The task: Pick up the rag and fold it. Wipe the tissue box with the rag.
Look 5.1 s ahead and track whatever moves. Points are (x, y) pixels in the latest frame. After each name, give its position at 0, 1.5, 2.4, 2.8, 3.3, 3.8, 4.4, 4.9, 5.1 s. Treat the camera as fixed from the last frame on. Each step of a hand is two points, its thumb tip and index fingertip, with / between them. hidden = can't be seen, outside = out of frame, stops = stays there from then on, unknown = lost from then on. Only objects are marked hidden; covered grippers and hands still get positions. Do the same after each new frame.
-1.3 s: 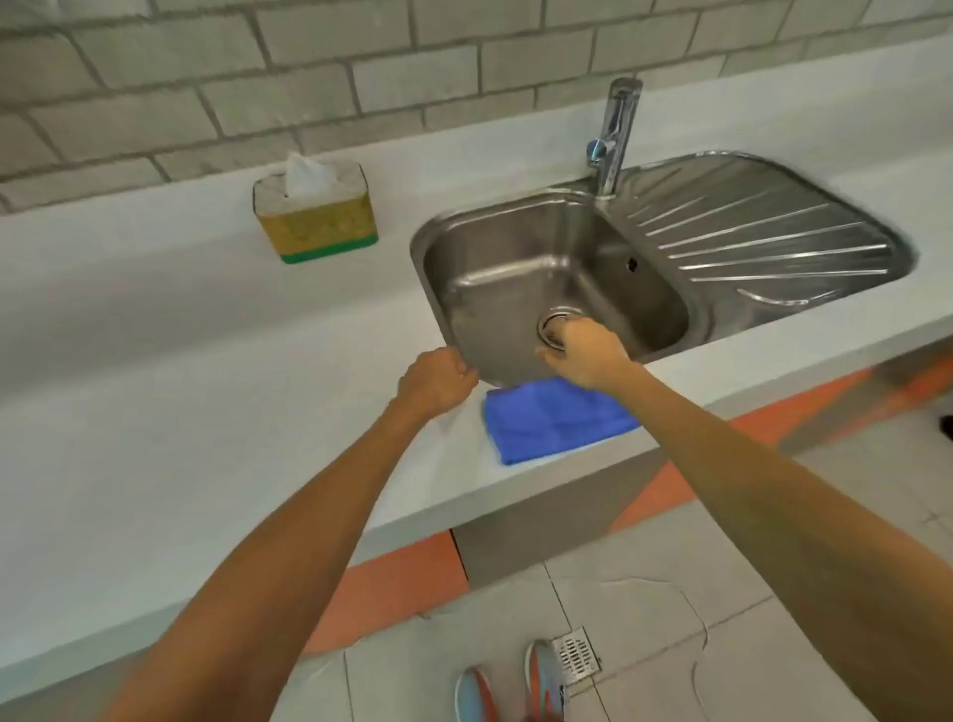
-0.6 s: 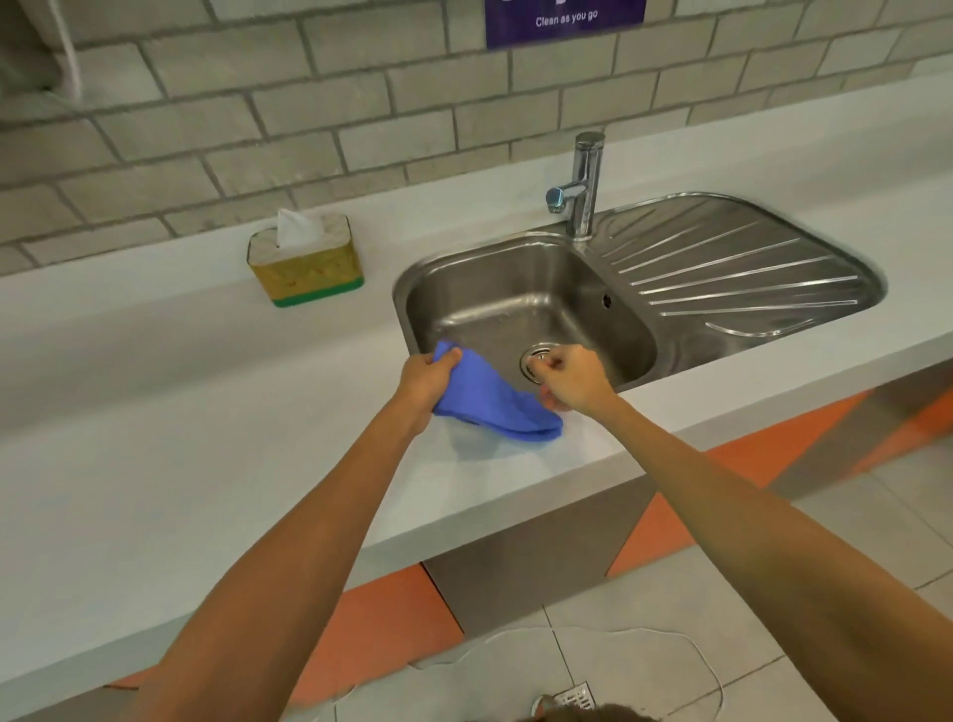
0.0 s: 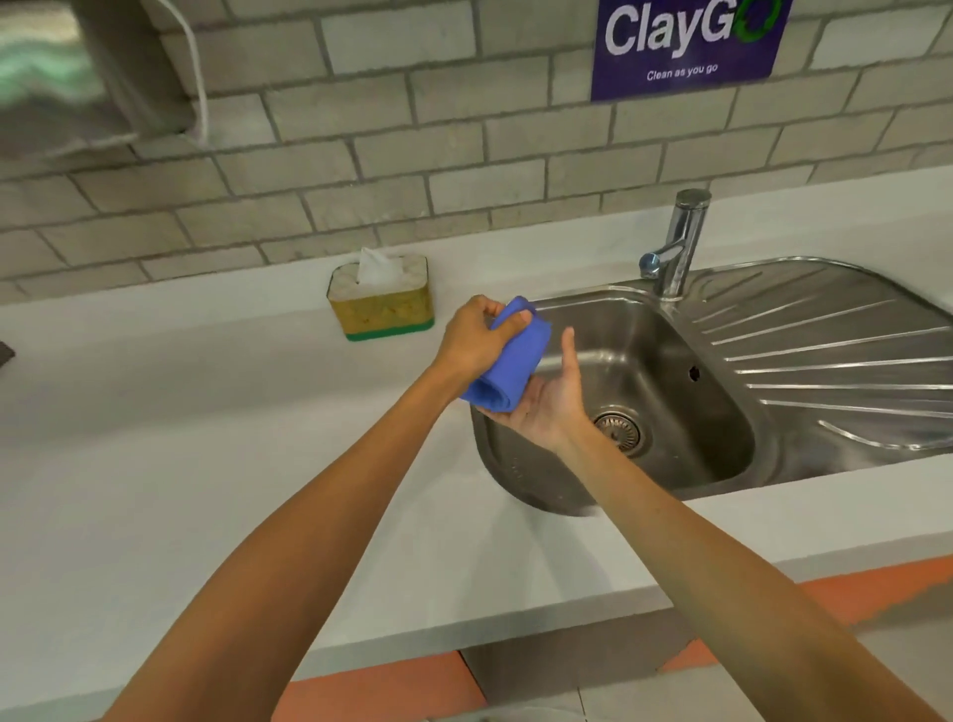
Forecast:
blue rag: (511, 357) (319, 296) (301, 356) (299, 353) (290, 323) (317, 321) (319, 327) (329, 332) (325, 348)
yellow and green tissue box: (381, 296) (380, 289) (372, 361) (370, 361) (370, 341) stops
left hand: (527, 310)/(506, 317) (328, 295)/(319, 309) (304, 331)/(309, 354) (297, 324)/(306, 352) (304, 320)/(301, 320) (340, 322)/(302, 312) (328, 331)/(312, 312) (363, 326)/(353, 310) (342, 350)/(341, 330)
right hand: (559, 329)/(484, 347) (419, 279)/(428, 283) (418, 326)/(432, 347) (410, 314)/(439, 333) (412, 301)/(406, 326) (404, 305)/(404, 325) (411, 311)/(409, 328) stops

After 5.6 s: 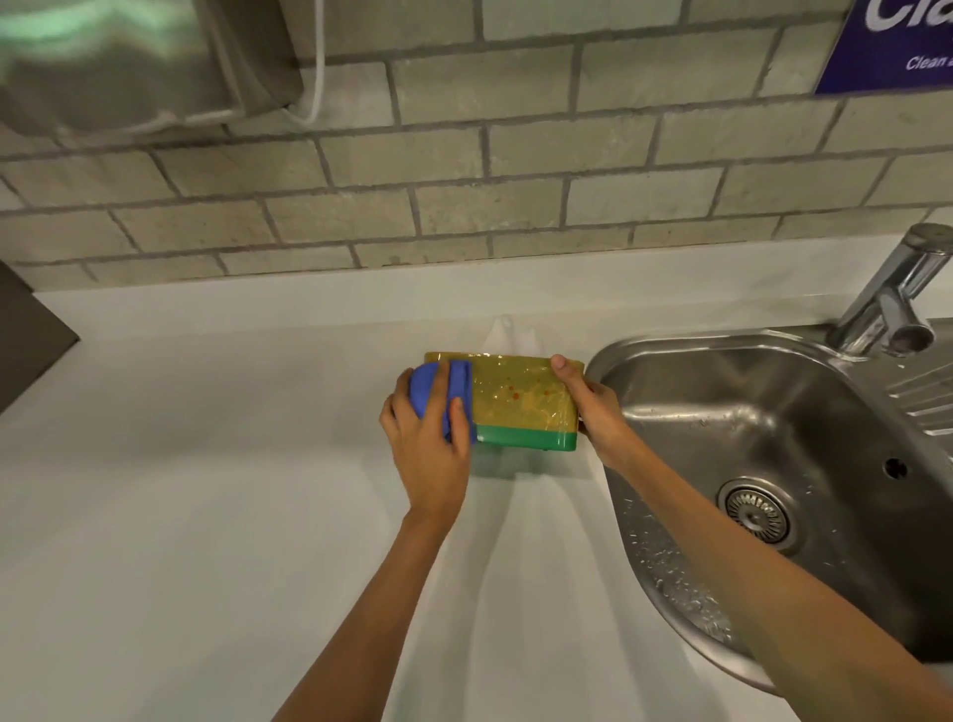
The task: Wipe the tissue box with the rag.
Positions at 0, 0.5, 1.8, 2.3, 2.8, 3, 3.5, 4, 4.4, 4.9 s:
blue rag: (442, 393) (451, 391) (492, 391) (511, 409) (497, 395) (437, 398) (483, 406) (439, 397) (411, 416) (427, 422)
yellow and green tissue box: (503, 400) (502, 397) (492, 391) (488, 388) (486, 393) (488, 394) (476, 387) stops
left hand: (454, 398)/(444, 364) (475, 394)/(467, 359) (524, 395)/(512, 357) (542, 426)/(537, 385) (527, 408)/(518, 368) (464, 402)/(453, 366) (506, 424)/(499, 384) (476, 379)/(435, 385) (430, 401)/(406, 405) (450, 397)/(416, 397)
right hand: (551, 359)/(544, 374) (548, 357)/(549, 371) (542, 351)/(531, 375) (539, 349)/(524, 373) (537, 355)/(526, 373) (535, 358)/(528, 374) (519, 364)/(518, 379) (509, 394)/(543, 366) (472, 445)/(518, 401) (510, 438)/(527, 405)

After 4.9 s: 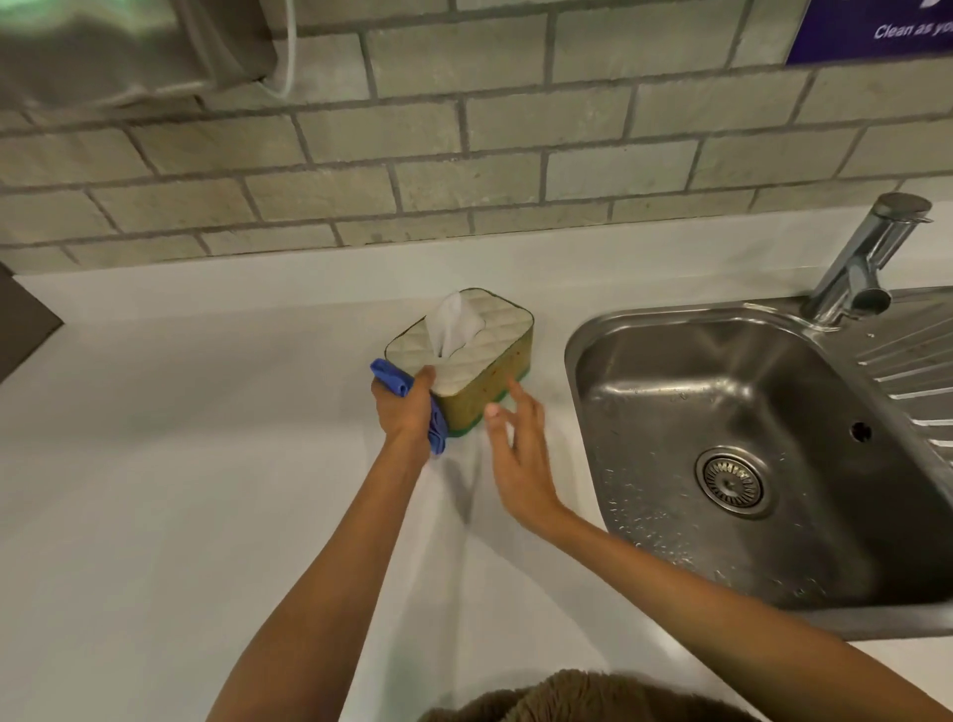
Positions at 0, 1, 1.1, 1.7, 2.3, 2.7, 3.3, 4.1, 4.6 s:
blue rag: (410, 395) (411, 398) (409, 397) (403, 399) (432, 363) (447, 349) (469, 386) (450, 349) (512, 383)
yellow and green tissue box: (463, 359) (488, 374) (490, 378) (489, 385) (485, 378) (480, 374) (478, 373) (477, 366) (475, 363)
left hand: (431, 370)/(399, 371) (418, 357)/(411, 353) (414, 348)/(416, 356) (402, 334)/(412, 355) (461, 372)/(453, 335) (478, 359)/(471, 323) (488, 406)/(485, 370) (483, 353)/(474, 321) (538, 404)/(531, 366)
right hand: (487, 405)/(505, 375) (543, 339)/(554, 335) (541, 336)/(560, 337) (543, 332)/(548, 349) (523, 326)/(513, 345) (520, 325)/(511, 348) (524, 325)/(514, 351) (520, 323)/(514, 349) (519, 325)/(505, 358)

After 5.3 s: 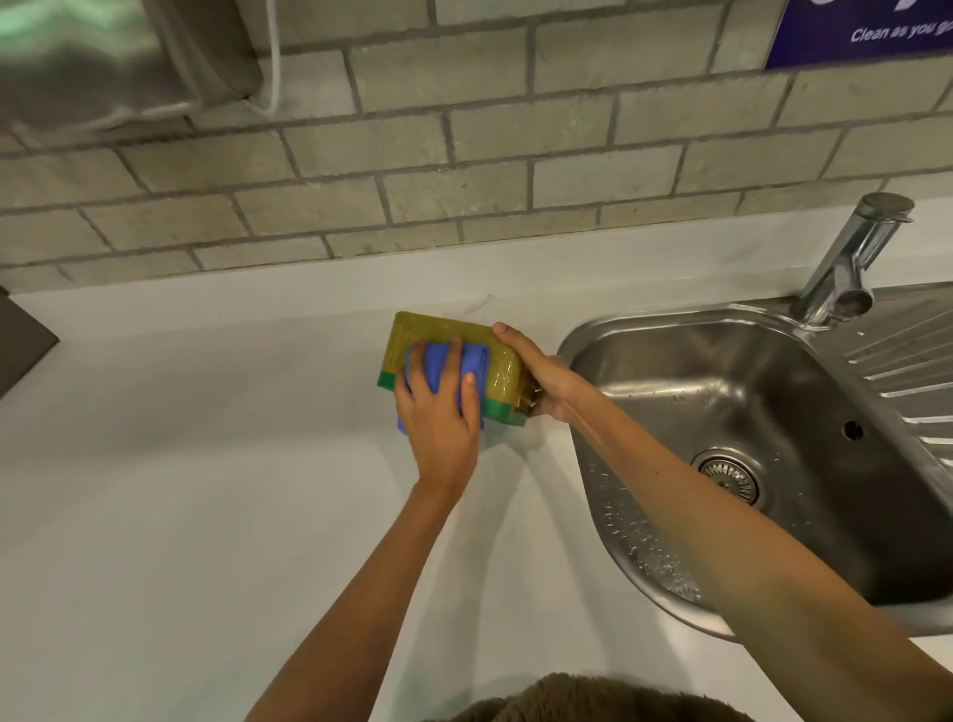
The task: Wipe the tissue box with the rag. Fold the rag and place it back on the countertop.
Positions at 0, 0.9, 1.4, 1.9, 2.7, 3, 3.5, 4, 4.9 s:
blue rag: (445, 374) (401, 379) (410, 409) (469, 454) (618, 488) (665, 616) (716, 646) (722, 655) (717, 675)
yellow and green tissue box: (459, 366) (456, 356) (444, 352) (440, 362) stops
left hand: (466, 372)/(456, 344) (426, 361)/(398, 371) (396, 386)/(410, 390) (439, 415)/(500, 430) (574, 542)/(579, 506) (613, 629)/(601, 592) (657, 638)/(626, 642) (649, 618)/(600, 580) (432, 414)/(433, 415)
right hand: (489, 326)/(493, 360) (471, 394)/(503, 359) (457, 428)/(470, 379) (458, 456)/(461, 431) (676, 417)/(670, 436) (754, 637)/(783, 633) (809, 660)/(836, 663) (811, 621)/(822, 583) (541, 350)/(547, 361)

